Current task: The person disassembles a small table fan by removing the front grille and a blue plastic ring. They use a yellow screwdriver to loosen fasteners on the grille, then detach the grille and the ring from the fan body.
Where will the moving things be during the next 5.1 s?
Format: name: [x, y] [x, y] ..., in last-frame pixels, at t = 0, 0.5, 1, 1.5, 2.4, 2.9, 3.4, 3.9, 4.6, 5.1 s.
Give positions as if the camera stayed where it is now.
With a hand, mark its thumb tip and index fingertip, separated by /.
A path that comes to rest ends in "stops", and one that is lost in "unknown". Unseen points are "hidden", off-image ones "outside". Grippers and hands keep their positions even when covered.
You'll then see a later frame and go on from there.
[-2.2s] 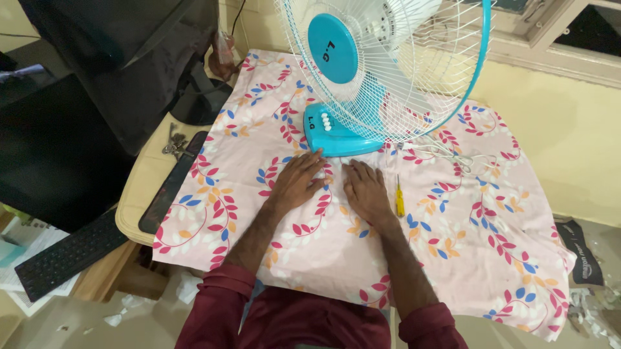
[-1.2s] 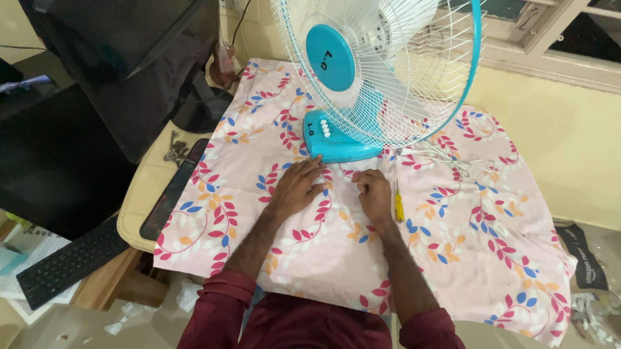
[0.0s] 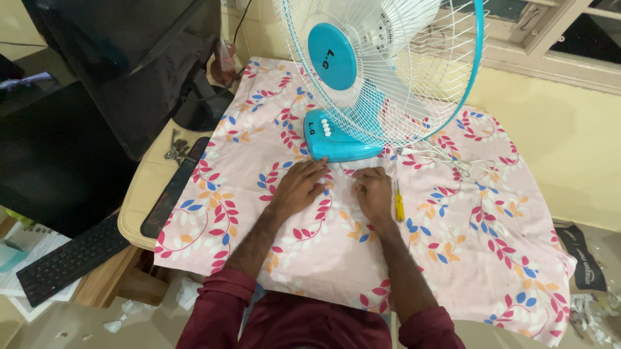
blue and white table fan: [371, 71] [371, 71] [371, 71] [371, 71] [371, 71] [371, 71] [374, 71] [366, 67] [379, 80] [401, 91]
left hand: [327, 187]/[325, 168] [325, 175]/[307, 145] [329, 175]/[323, 146] [326, 171]/[312, 139] [324, 170]/[320, 145] [318, 167]/[323, 146] [311, 170]/[318, 152] [309, 172]/[316, 149] [308, 175]/[319, 148] [312, 174]/[311, 149]
right hand: [360, 186]/[354, 188] [341, 184]/[344, 160] [342, 183]/[347, 161] [341, 185]/[348, 163] [361, 160]/[377, 138] [364, 162]/[375, 147] [374, 133]/[386, 112] [369, 131]/[370, 111] [382, 132]/[387, 116] [385, 129]/[396, 118]

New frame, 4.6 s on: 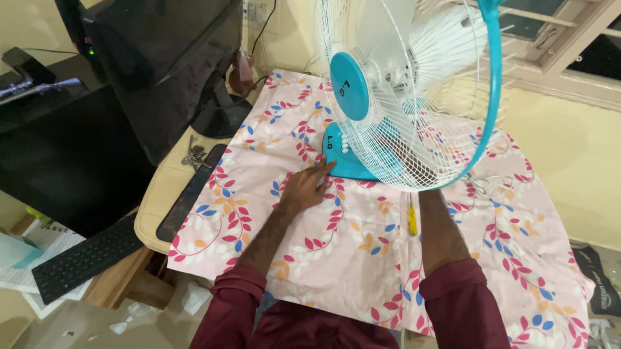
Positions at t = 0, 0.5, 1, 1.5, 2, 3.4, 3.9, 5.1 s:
blue and white table fan: [396, 95] [418, 107] [455, 111] [484, 109] [414, 156] [403, 156] [402, 153] [401, 150]
yellow screwdriver: [411, 216] [411, 216] [411, 216] [411, 216] [411, 216] [411, 216] [413, 227] [428, 183]
left hand: [321, 186]/[333, 160] [324, 185]/[325, 160] [326, 181]/[327, 166] [328, 182]/[326, 167] [335, 187]/[322, 153] [330, 175]/[293, 139] [333, 180]/[293, 142] [308, 172]/[297, 145]
right hand: [396, 145]/[401, 130] [399, 143]/[410, 132] [458, 123]/[474, 124] [493, 126]/[510, 128] [469, 146]/[475, 135] [420, 235]/[427, 222] [419, 233]/[430, 228] [435, 191]/[444, 195]

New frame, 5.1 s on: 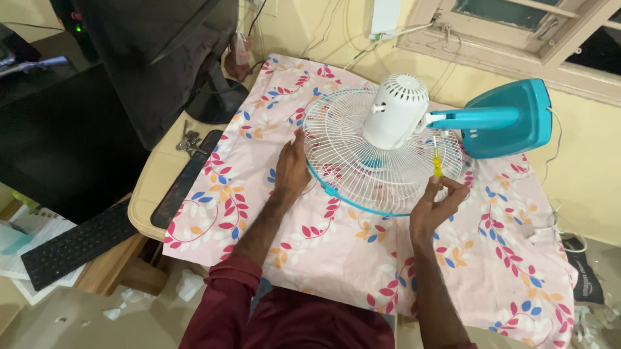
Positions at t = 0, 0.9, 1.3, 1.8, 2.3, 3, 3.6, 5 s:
yellow screwdriver: [437, 163] [354, 215] [351, 212] [349, 210] [347, 211] stops
left hand: [307, 156]/[298, 128] [309, 180]/[321, 158] [326, 194]/[326, 182] stops
right hand: [435, 177]/[442, 181] [355, 225]/[361, 212] [356, 225]/[360, 216] [356, 221]/[357, 215] [350, 218]/[351, 219] [350, 218]/[355, 210] [350, 214]/[348, 217] [348, 205]/[341, 221]

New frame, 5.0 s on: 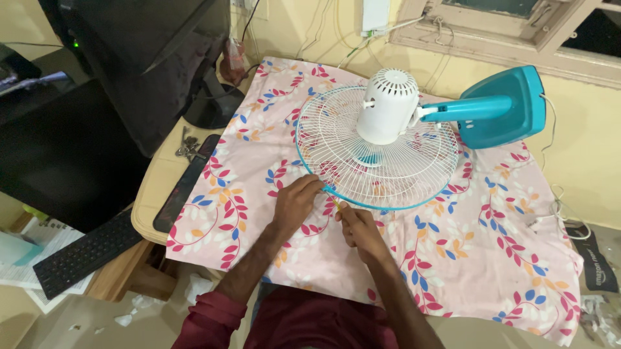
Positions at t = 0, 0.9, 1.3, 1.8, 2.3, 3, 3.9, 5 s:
right hand: [344, 203]/[338, 220] [342, 201]/[341, 203] [336, 206]/[341, 202] [339, 205]/[342, 205] [338, 205]/[340, 201] [334, 208]/[340, 198] [331, 207]/[336, 197] [336, 205]/[341, 196]

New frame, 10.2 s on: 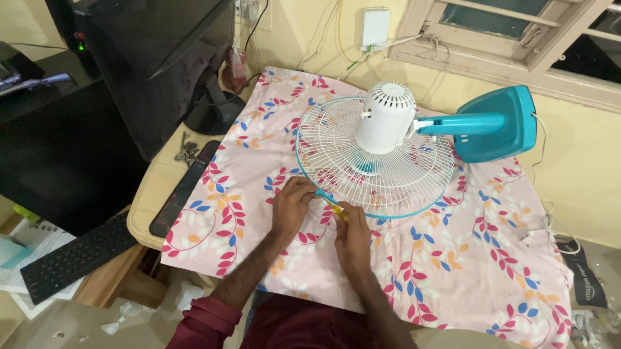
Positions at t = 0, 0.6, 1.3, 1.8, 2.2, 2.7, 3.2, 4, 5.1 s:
yellow screwdriver: [338, 209] [338, 211] [333, 209] [333, 211] [332, 209] [336, 211] [332, 210] [331, 212] [325, 215]

